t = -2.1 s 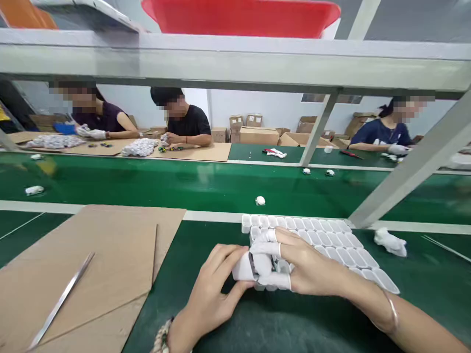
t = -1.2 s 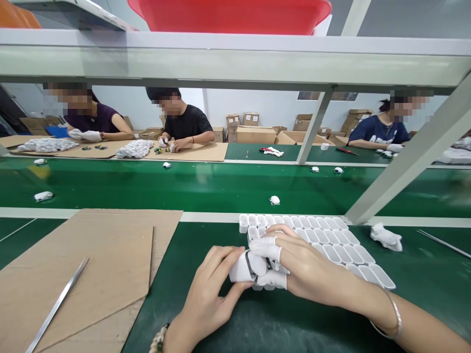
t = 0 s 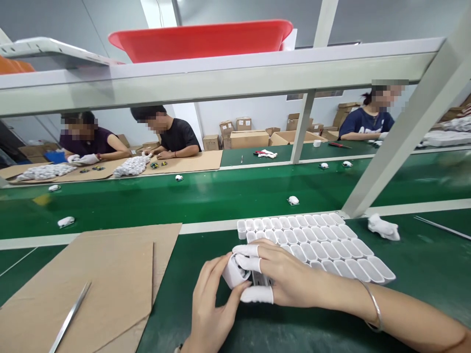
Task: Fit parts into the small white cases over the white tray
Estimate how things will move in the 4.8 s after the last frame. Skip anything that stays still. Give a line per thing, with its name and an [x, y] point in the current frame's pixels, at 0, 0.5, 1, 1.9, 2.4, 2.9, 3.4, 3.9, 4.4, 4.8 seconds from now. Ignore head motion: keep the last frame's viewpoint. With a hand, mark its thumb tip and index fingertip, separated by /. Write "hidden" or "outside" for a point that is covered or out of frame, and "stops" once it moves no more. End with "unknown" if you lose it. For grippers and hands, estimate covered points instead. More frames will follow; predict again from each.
small white plastic case: [235, 273] [254, 238] [276, 197] [344, 193] outside stops
small white plastic case: [241, 228] [241, 228] [241, 228] hidden hidden hidden [259, 255] [262, 252] stops
white padded circuit board part: [243, 267] [253, 235] hidden hidden hidden hidden hidden hidden hidden hidden
white padded circuit board part: [294, 200] [294, 200] [294, 200] [313, 180] [329, 207] [371, 240] [359, 267] [325, 257] [338, 258] [367, 254]
left hand: [239, 279]/[234, 256] [240, 266]/[228, 244] [238, 245]/[230, 220] unknown
right hand: [243, 301]/[232, 269] [247, 238]/[244, 234] [276, 189]/[277, 185] [286, 193]/[283, 184] [285, 230]/[283, 212] [307, 269]/[295, 224] [299, 281]/[294, 237] [289, 274]/[283, 246] [290, 270]/[278, 231] [301, 266]/[296, 235]

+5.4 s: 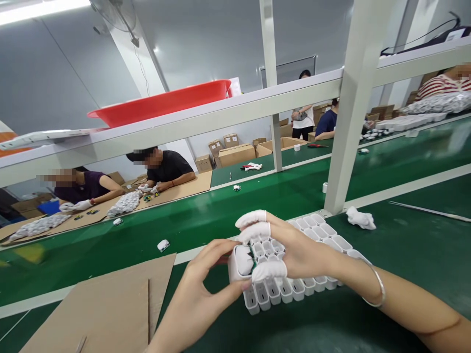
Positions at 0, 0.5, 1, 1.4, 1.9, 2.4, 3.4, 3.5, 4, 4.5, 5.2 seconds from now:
small white plastic case: [239, 266] [239, 266] [239, 277] [243, 278] [240, 255] [252, 212] hidden hidden [283, 213] stops
small white plastic case: [251, 301] [251, 301] [251, 301] [251, 301] [251, 301] [251, 301] [231, 305] [221, 301] [191, 295] [193, 299] [198, 297]
white padded circuit board part: [244, 260] [247, 260] [250, 273] [252, 271] [244, 251] hidden hidden hidden hidden hidden hidden
white padded circuit board part: [163, 245] [163, 245] [163, 245] [163, 245] [163, 245] [163, 245] [166, 257] [166, 259] hidden [191, 291] [194, 293]
left hand: [242, 272]/[245, 248] [263, 261]/[258, 244] [264, 271]/[256, 260] [255, 275]/[259, 271] [250, 260]/[232, 240] [257, 324]/[253, 300] [243, 319]/[235, 291] [232, 314]/[225, 288] [203, 301]/[196, 276] [207, 305]/[199, 283] [213, 304]/[206, 281]
right hand: [252, 284]/[237, 241] [253, 300]/[238, 271] [262, 322]/[245, 293] [247, 312]/[216, 247] [237, 269]/[232, 243] [249, 220]/[249, 214] [221, 228]/[223, 227] [221, 229]/[224, 227] [223, 280]/[204, 254] [219, 298]/[198, 276] [224, 293]/[207, 283]

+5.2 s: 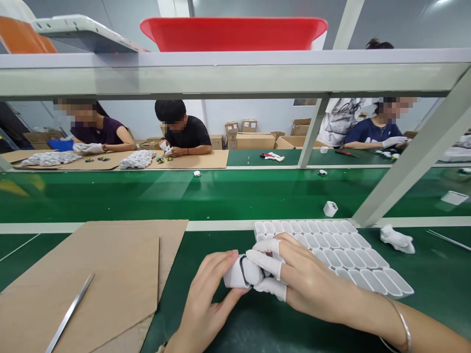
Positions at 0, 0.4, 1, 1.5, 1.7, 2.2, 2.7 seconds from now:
small white plastic case: [236, 273] [239, 278] [242, 311] [238, 318] [238, 321] [245, 319] [236, 304]
white padded circuit board part: [252, 271] [258, 275] [257, 304] [249, 313] [249, 314] [256, 312] [240, 305]
left hand: [242, 282]/[240, 257] [242, 289]/[239, 261] [263, 316]/[257, 298] [254, 313]/[253, 311] [252, 309]/[252, 311] [254, 309]/[252, 311] [250, 309]/[246, 306]
right hand: [263, 275]/[247, 260] [257, 290]/[251, 270] [243, 333]/[230, 312] [242, 346]/[239, 342] [241, 343]/[227, 323] [237, 336]/[220, 277] [242, 328]/[229, 313]

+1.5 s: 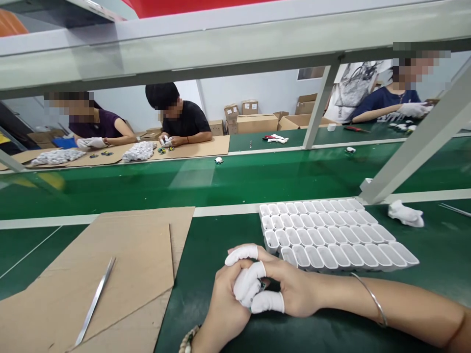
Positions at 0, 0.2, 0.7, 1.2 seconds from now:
small white plastic case: [245, 291] [245, 294] [250, 291] [242, 278]
white padded circuit board part: [255, 287] [253, 288] [255, 284] [244, 277]
right hand: [250, 313]/[248, 310] [249, 311]/[235, 295] [245, 305]/[227, 256] [250, 298]/[237, 286]

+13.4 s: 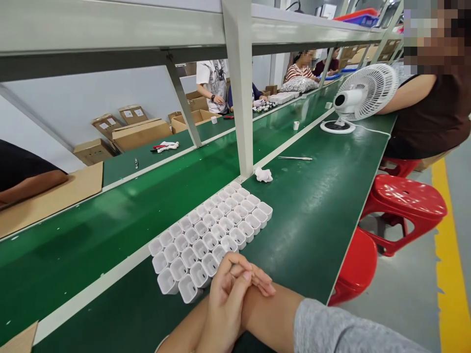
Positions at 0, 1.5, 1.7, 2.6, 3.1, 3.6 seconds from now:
left hand: [252, 268]/[249, 273] [270, 282]/[263, 267] [254, 276]/[257, 269] [254, 279]/[255, 268] [260, 284]/[259, 272] [265, 285]/[261, 272]

